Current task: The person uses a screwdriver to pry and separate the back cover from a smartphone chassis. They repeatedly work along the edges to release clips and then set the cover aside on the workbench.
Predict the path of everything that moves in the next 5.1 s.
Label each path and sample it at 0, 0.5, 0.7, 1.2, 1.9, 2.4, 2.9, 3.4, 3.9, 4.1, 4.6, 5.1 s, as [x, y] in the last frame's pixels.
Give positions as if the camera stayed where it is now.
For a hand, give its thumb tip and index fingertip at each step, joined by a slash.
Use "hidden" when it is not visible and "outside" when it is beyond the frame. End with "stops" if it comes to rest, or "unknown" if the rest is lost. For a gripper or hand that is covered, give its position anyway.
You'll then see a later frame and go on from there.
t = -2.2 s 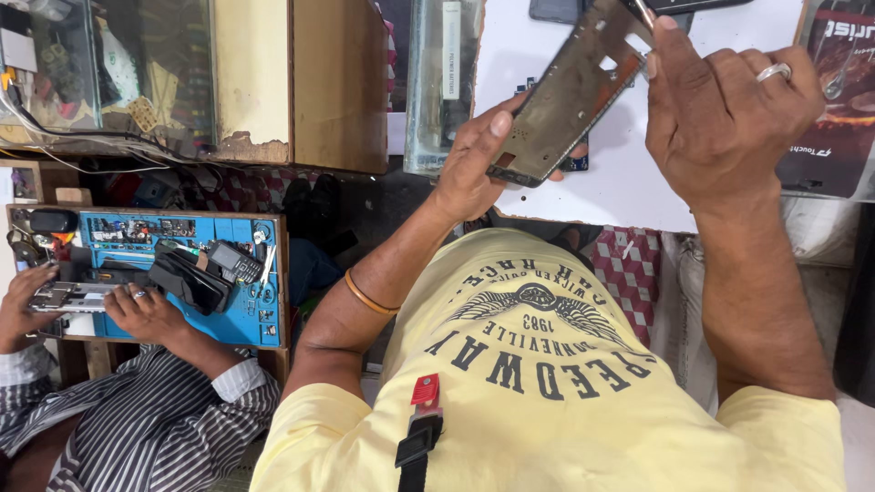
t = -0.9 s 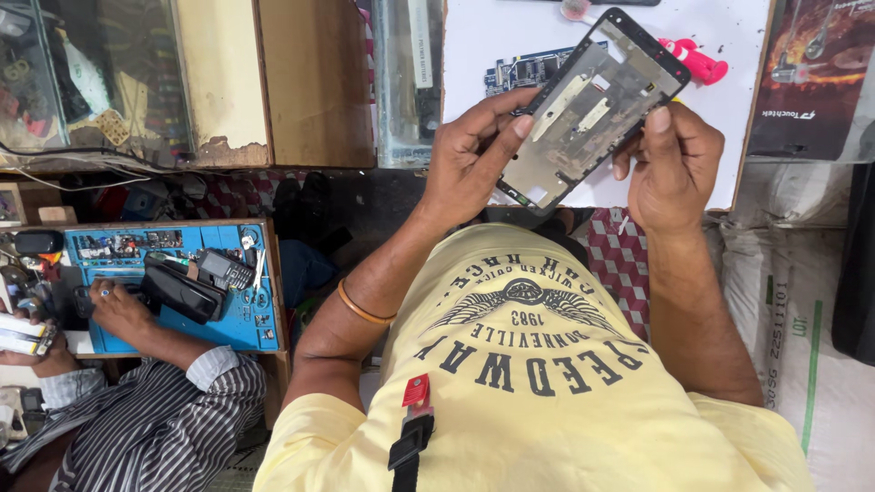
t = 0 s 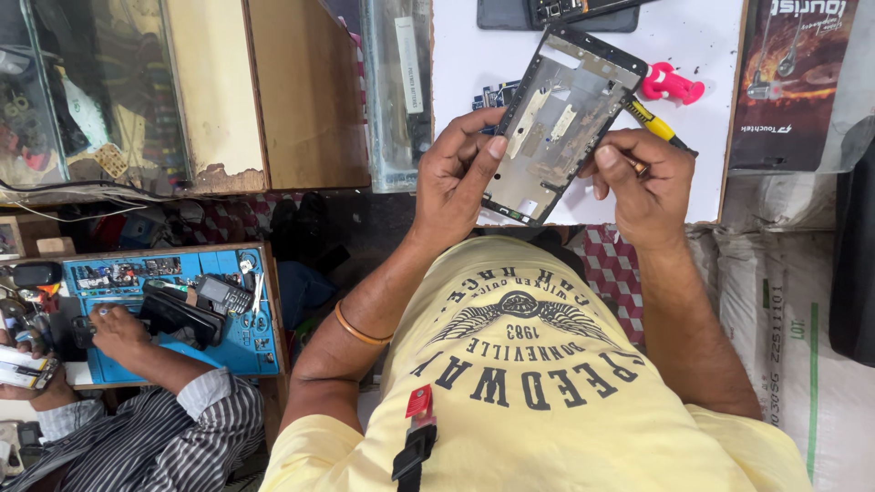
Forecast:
metal smartphone chassis with black rim: [561, 124] [560, 124] [562, 126] [562, 126] [508, 110] [480, 105] [492, 113] [485, 93] [480, 111] [476, 103] [476, 115] [499, 147]
copper precision screwdriver: [632, 164] [626, 163] [626, 165] [626, 165] [559, 161] [540, 134] [555, 80] [473, 211] [482, 224] [498, 213] [545, 159] [574, 100]
left hand: [500, 145]/[503, 113] [499, 148]/[501, 115] [500, 148]/[501, 114] [500, 148]/[502, 113] [525, 211]/[490, 94] [408, 134]/[501, 125] [432, 149]/[511, 140] [418, 140]/[507, 135] [427, 149]/[509, 108] [420, 139]/[505, 95] [428, 155]/[501, 113] [443, 174]/[518, 135]
right hand: [606, 151]/[594, 152] [598, 158]/[595, 154] [598, 159]/[594, 155] [599, 159]/[595, 155] [552, 177]/[543, 161] [547, 156]/[537, 108] [552, 105]/[550, 49] [487, 223]/[462, 194] [495, 235]/[471, 213] [520, 230]/[503, 209] [563, 181]/[554, 156] [593, 127]/[586, 92]

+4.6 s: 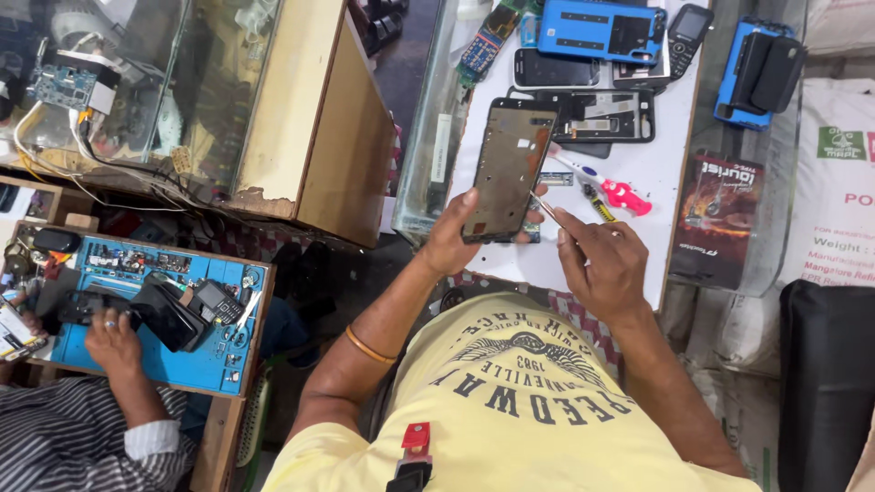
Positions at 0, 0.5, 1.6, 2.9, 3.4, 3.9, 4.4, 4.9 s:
metal smartphone chassis with black rim: [509, 171] [521, 195] [532, 201] [492, 166] [502, 168] [522, 185] stops
copper precision screwdriver: [552, 213] [578, 172] [566, 164] [538, 256] [492, 249] [522, 187] [547, 151] [559, 142]
left hand: [470, 188]/[525, 176] [479, 202]/[535, 193] [497, 222]/[541, 202] [446, 185]/[510, 166] [449, 184]/[518, 173] [470, 193]/[527, 191] [483, 202]/[535, 195] [483, 201]/[537, 196]
right hand: [563, 233]/[559, 210] [589, 194]/[587, 167] [575, 196]/[578, 168] [546, 263]/[532, 245] [503, 261]/[492, 247] [550, 201]/[528, 185] [563, 172]/[559, 151] [580, 165]/[571, 139]

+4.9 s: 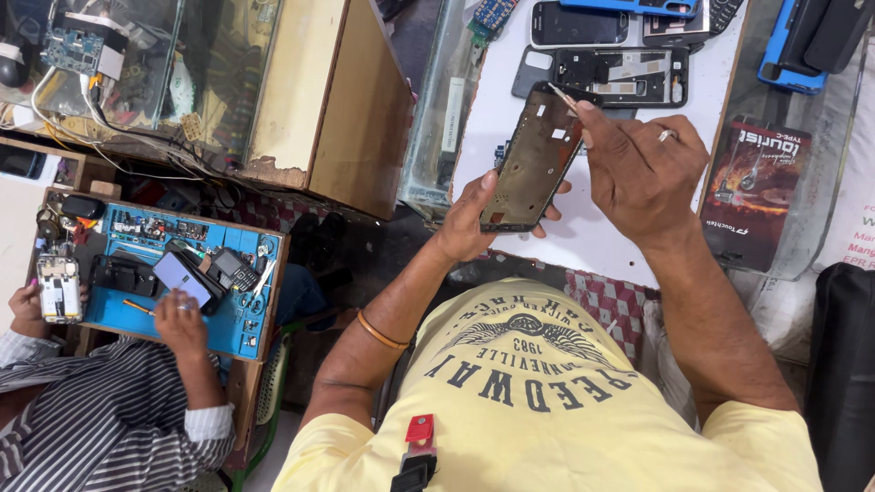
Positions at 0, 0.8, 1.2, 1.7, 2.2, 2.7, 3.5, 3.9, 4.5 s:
metal smartphone chassis with black rim: [535, 160] [511, 142] [529, 153] [537, 159] [539, 161] [513, 142] [520, 141] [543, 148] [540, 157]
copper precision screwdriver: [571, 105] [610, 186] [602, 122] [600, 122] [607, 116] [562, 231] [513, 233] [501, 222] [575, 100]
left hand: [489, 170]/[548, 165] [460, 161]/[528, 139] [475, 170]/[537, 156] [496, 188]/[543, 171] [496, 191]/[543, 172] [465, 168]/[524, 145] [465, 160]/[533, 148] [485, 162]/[538, 161] [493, 168]/[553, 167]
right hand: [594, 131]/[584, 101] [602, 191]/[607, 173] [609, 150]/[616, 139] [615, 143]/[609, 136] [629, 142]/[627, 140] [555, 229]/[552, 219] [509, 242]/[502, 224] [521, 234]/[506, 219] [591, 125]/[593, 104]

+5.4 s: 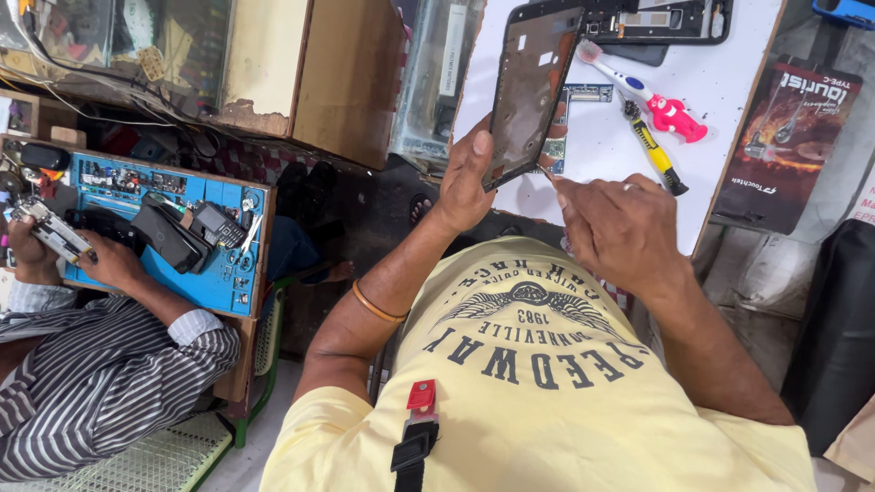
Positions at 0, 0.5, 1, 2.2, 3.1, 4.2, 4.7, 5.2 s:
metal smartphone chassis with black rim: [530, 90] [541, 102] [541, 102] [559, 119] [394, 74] [445, 71] [499, 76] [529, 69]
copper precision screwdriver: [554, 179] [558, 188] [535, 200] [598, 56] [641, 182] [613, 153] [592, 98] [715, 86]
blue circuit board: [566, 116] [566, 116] [566, 116] [566, 116] [566, 116] [566, 116] [603, 75] [626, 28]
pink and white toothbrush: [648, 98] [648, 98] [648, 98] [648, 98] [648, 98] [648, 98] [648, 98] [681, 89]
left hand: [481, 137]/[535, 110] [483, 144]/[544, 111] [472, 123]/[549, 111] [498, 130]/[567, 131] [402, 150]/[390, 70] [389, 87]/[469, 71] [451, 94]/[510, 89] [471, 85]/[538, 100]
right hand: [564, 199]/[556, 183] [570, 199]/[559, 188] [546, 208]/[534, 192] [619, 90]/[614, 62] [643, 183]/[635, 165] [595, 192]/[599, 168] [563, 146]/[589, 124] [678, 142]/[687, 121]

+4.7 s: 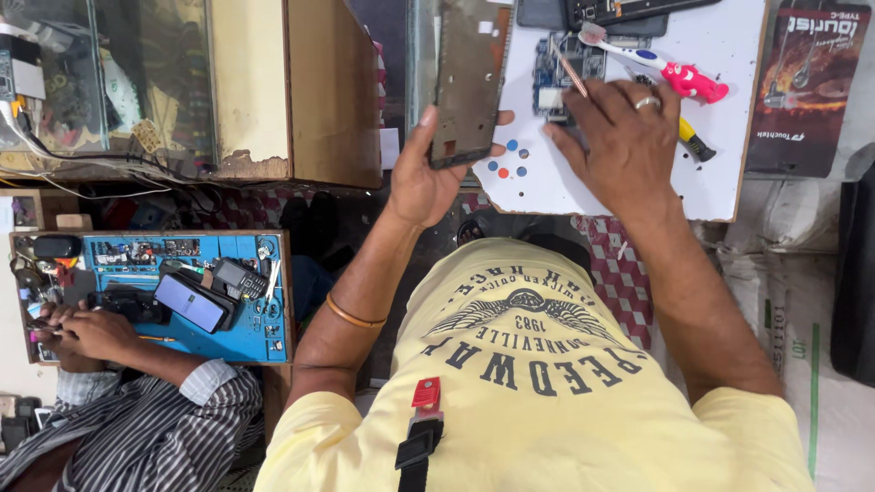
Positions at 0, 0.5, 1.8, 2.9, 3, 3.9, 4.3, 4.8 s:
metal smartphone chassis with black rim: [470, 75] [499, 63] [541, 86] [559, 102] [561, 101] [549, 81] [542, 79] [516, 58]
copper precision screwdriver: [573, 75] [703, 36] [680, 78] [653, 105] [653, 102] [751, 78] [760, 68] [682, 101]
blue circuit board: [567, 75] [582, 20] stops
pink and white toothbrush: [663, 67] [660, 64] [592, 9] hidden hidden hidden hidden hidden
left hand: [426, 105]/[485, 85] [443, 93]/[515, 90] [438, 74]/[515, 95] [474, 76]/[511, 70] [476, 76]/[508, 70] [478, 84]/[491, 62] [473, 84]/[481, 58] [469, 84]/[456, 39]
right hand: [552, 130]/[574, 102] [673, 102]/[679, 79] [649, 114]/[655, 97] [650, 112]/[639, 132] [648, 115]/[637, 131] [751, 99]/[745, 68] [769, 74]/[755, 68] [700, 107]/[687, 98]

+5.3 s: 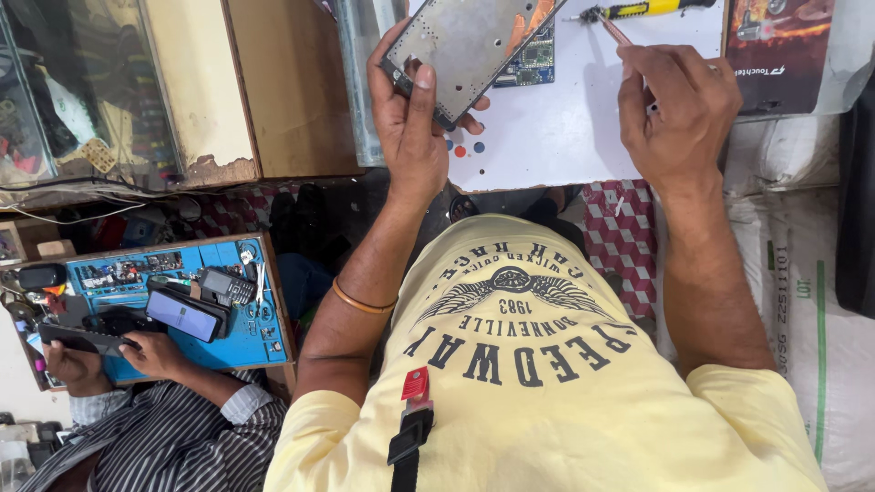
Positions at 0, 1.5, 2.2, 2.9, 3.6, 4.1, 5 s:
metal smartphone chassis with black rim: [472, 36] [476, 38] [475, 39] [478, 39] [523, 58] [529, 64] [542, 62]
copper precision screwdriver: [622, 40] [675, 20] [668, 20] [730, 28] [671, 103] [653, 104] [659, 104]
yellow and black screwdriver: [652, 7] [660, 15] [638, 31] [631, 22] outside stops
left hand: [425, 76]/[405, 26] [428, 78]/[410, 27] [428, 75]/[412, 26] [430, 77]/[414, 25] [449, 79]/[443, 31] [459, 81]/[455, 32] [485, 85]/[456, 42]
right hand: [639, 70]/[626, 61] [727, 15]/outside [660, 18]/[655, 15] [714, 12]/[694, 2] [684, 71]/[633, 88] [643, 82]/[627, 90] [652, 88]/[637, 98]

